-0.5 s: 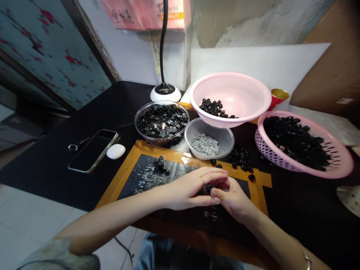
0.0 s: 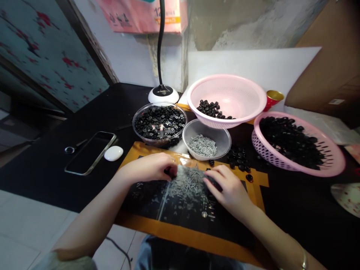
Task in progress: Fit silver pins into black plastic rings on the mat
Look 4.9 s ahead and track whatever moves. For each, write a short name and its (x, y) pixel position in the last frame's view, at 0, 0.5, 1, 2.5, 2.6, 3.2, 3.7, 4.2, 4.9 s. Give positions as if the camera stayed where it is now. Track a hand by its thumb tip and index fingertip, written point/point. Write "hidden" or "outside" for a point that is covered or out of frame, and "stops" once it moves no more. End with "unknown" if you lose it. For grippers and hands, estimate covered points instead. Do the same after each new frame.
black plastic ring: hidden hidden (175, 171) (199, 175) (199, 176) (201, 182) (203, 177) (203, 172) (205, 173)
black plastic cap: hidden hidden hidden hidden hidden hidden hidden (233, 165) (214, 175)
silver pin: hidden hidden hidden (208, 176) (207, 178) (204, 183) hidden hidden hidden
left hand: (172, 180)/(175, 177) (164, 175)/(170, 173) (174, 176)/(180, 170) (199, 181)/(204, 174) (201, 184)/(203, 174) (201, 186)/(204, 181) (205, 183)/(203, 177) (204, 181)/(199, 170) (204, 179)/(204, 172)
right hand: (207, 180)/(203, 175) (200, 185)/(198, 187) (205, 183)/(200, 182) (211, 180)/(210, 178) (210, 182)/(209, 179) (208, 186)/(208, 186) (225, 169)/(223, 165) (233, 167)/(230, 165) (215, 180)/(214, 172)

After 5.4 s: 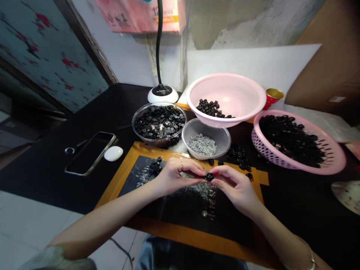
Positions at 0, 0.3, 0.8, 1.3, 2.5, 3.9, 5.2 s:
black plastic ring: (207, 177) (207, 176) (207, 176) (208, 181) (207, 188) (218, 170) (218, 170)
black plastic cap: (210, 177) (210, 176) (209, 176) (209, 181) (208, 188) (218, 170) (218, 170)
left hand: (205, 183)/(205, 178) (204, 181)/(204, 176) (205, 180)/(205, 173) (205, 181)/(204, 181) (217, 202)/(232, 181) (161, 183)/(166, 174) (202, 193)/(200, 181)
right hand: (212, 181)/(210, 174) (210, 182)/(210, 174) (210, 179)/(211, 174) (209, 183)/(202, 182) (209, 194)/(203, 181) (204, 186)/(202, 190) (207, 189)/(207, 186)

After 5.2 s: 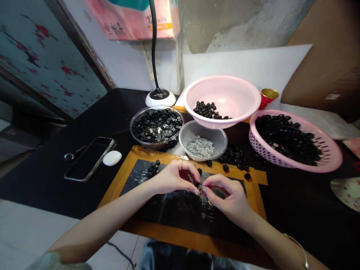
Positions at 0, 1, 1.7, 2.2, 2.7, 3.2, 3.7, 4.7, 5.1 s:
black plastic ring: (199, 186) (200, 174) (200, 174) (201, 173) (204, 177) (204, 178) (204, 176) (205, 184) (206, 186)
black plastic cap: hidden hidden (218, 162) (210, 174) (207, 177) (207, 178) (206, 176) (206, 184) (206, 186)
left hand: (199, 195)/(198, 184) (201, 182)/(200, 173) (201, 180)/(200, 172) (202, 179)/(200, 171) (203, 182)/(202, 175) (203, 183)/(202, 175) (202, 181)/(202, 176) (202, 184)/(200, 188) (213, 202)/(221, 171)
right hand: (205, 191)/(204, 188) (230, 158)/(227, 157) (223, 163)/(219, 160) (212, 180)/(214, 175) (209, 182)/(208, 174) (208, 182)/(208, 175) (207, 182)/(207, 174) (204, 190)/(203, 184) (205, 189)/(203, 184)

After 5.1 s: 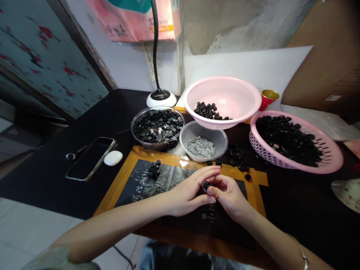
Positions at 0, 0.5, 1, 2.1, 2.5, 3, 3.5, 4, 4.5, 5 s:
black plastic ring: (206, 186) (205, 189) (212, 170) (205, 192) (206, 199) (211, 191) (207, 196) (211, 196) (209, 187) (220, 165)
black plastic cap: (206, 186) (205, 189) (212, 170) (205, 192) (206, 199) (211, 191) (207, 196) (211, 196) (209, 187) (220, 165)
left hand: (214, 202)/(222, 171) (214, 202)/(227, 180) (162, 163)/(160, 158) (204, 199)/(208, 188) (203, 206)/(204, 189) (203, 213)/(204, 186) (204, 210)/(209, 191) (202, 206)/(208, 190) (192, 174)/(198, 175) (186, 158)/(187, 161)
right hand: (205, 189)/(204, 184) (204, 192)/(200, 185) (211, 174)/(206, 168) (204, 201)/(202, 187) (204, 208)/(201, 198) (210, 194)/(206, 187) (205, 205)/(203, 193) (208, 202)/(207, 194) (210, 192)/(206, 182) (219, 167)/(219, 156)

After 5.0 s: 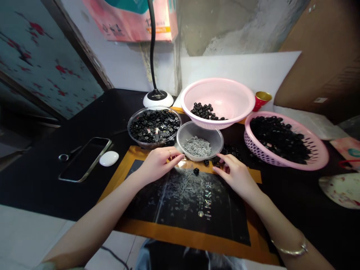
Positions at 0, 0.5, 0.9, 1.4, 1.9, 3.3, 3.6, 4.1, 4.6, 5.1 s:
black plastic ring: hidden hidden hidden hidden hidden hidden hidden (183, 164) (190, 168) (193, 175)
left hand: (183, 157)/(184, 160) (185, 158)/(185, 161) (185, 163)/(185, 165) (185, 163)/(184, 164) (184, 162)/(184, 163) (161, 168)/(162, 161) (163, 165)/(164, 165) (184, 167)/(191, 164) (190, 173)/(196, 168) (193, 180)/(196, 168)
right hand: (215, 166)/(215, 156) (200, 168)/(212, 155) (193, 168)/(209, 161) (206, 165)/(208, 164) (205, 174)/(209, 176) (214, 154)/(211, 152) (215, 165)/(213, 161) (197, 176)/(194, 176) (199, 176)/(197, 172) (200, 174)/(200, 173)

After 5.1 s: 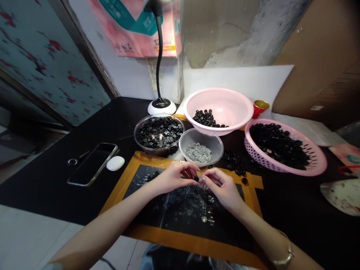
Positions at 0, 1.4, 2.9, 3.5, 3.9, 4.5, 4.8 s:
black plastic cap: hidden (211, 170) (205, 179) stops
left hand: (197, 184)/(200, 173) (200, 183)/(200, 177) (201, 185)/(201, 180) (201, 185)/(200, 180) stops
right hand: (204, 179)/(203, 178) (210, 172)/(208, 170) (206, 184)/(204, 176) stops

